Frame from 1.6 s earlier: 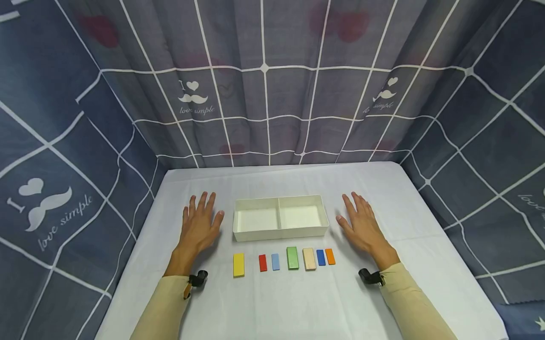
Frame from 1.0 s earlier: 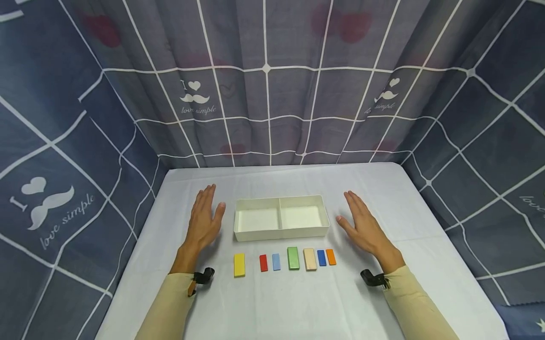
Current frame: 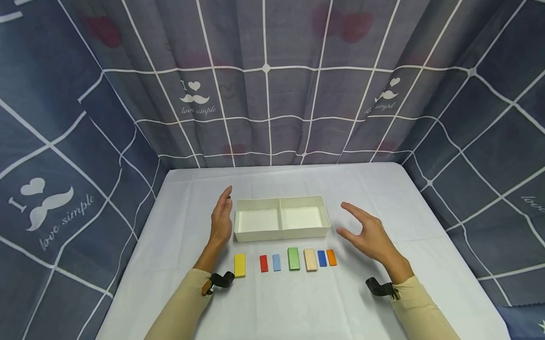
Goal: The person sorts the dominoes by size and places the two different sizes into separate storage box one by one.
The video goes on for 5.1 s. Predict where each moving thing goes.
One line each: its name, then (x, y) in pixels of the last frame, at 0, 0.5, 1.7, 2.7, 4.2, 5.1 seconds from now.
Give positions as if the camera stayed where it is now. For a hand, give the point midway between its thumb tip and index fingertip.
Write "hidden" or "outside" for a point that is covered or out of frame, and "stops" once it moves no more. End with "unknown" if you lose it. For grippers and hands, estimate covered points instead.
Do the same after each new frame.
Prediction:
small orange domino: (331, 257) (331, 257) (331, 257) (331, 256) (333, 222) (315, 210)
left hand: (226, 194) (232, 198) (236, 203) stops
right hand: (340, 219) (339, 229) (329, 256) (329, 259) (332, 223) (313, 211)

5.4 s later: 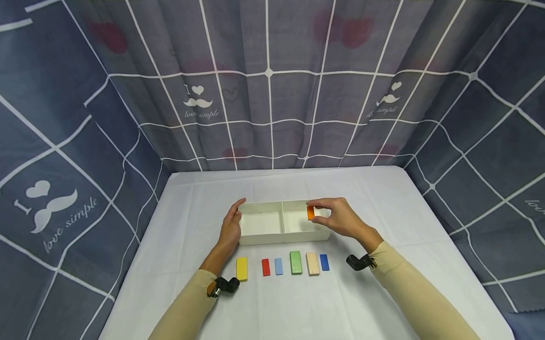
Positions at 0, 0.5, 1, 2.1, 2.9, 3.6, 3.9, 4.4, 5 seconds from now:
small orange domino: (311, 212) (300, 215) (295, 219) (288, 221) stops
right hand: (308, 215) (297, 217) (291, 219) (283, 220) (282, 220) (292, 215) (298, 216) (310, 220) (322, 229)

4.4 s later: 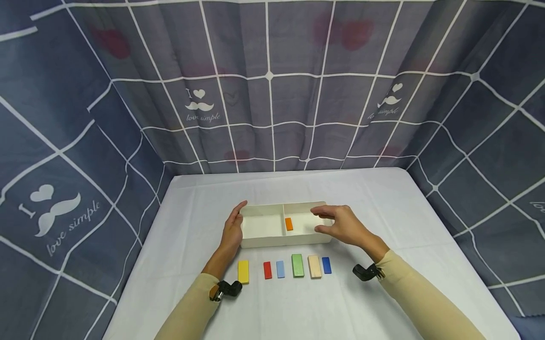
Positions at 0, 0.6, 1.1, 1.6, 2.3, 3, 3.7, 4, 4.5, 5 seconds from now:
small dark blue domino: (327, 265) (327, 265) (327, 265) (327, 265) (327, 265) (326, 265) (327, 258) (328, 252) (327, 242) (322, 233)
right hand: (312, 223) (324, 232) (327, 243) (331, 250) (328, 265) (327, 267) (330, 260) (330, 254) (328, 243) (324, 235)

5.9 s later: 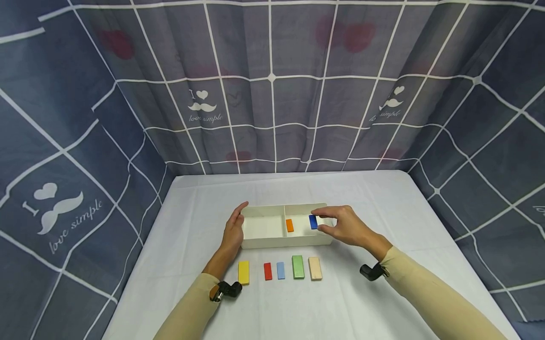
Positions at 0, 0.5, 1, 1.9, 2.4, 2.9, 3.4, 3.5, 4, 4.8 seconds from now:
small dark blue domino: (313, 222) (305, 221) (302, 223) (297, 226) stops
right hand: (314, 223) (305, 221) (300, 221) (294, 226) (292, 227) (291, 227) (293, 225) (293, 224) (295, 221) (301, 220)

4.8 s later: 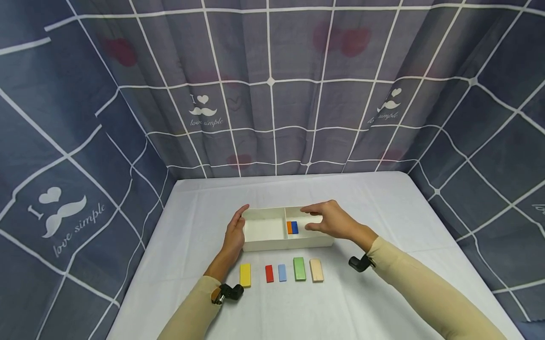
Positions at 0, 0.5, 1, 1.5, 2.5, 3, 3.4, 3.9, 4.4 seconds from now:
right hand: (301, 221) (301, 230) (301, 244) (297, 254) (285, 271) (281, 274) stops

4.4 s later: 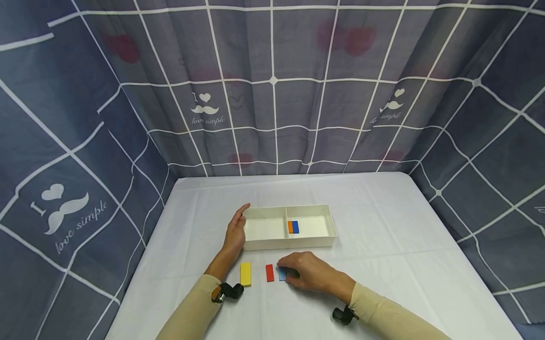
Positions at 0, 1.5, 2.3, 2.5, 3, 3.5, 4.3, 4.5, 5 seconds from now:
small light blue domino: (282, 273) (290, 249) (305, 225) stops
right hand: (280, 276) (289, 252) (303, 227) stops

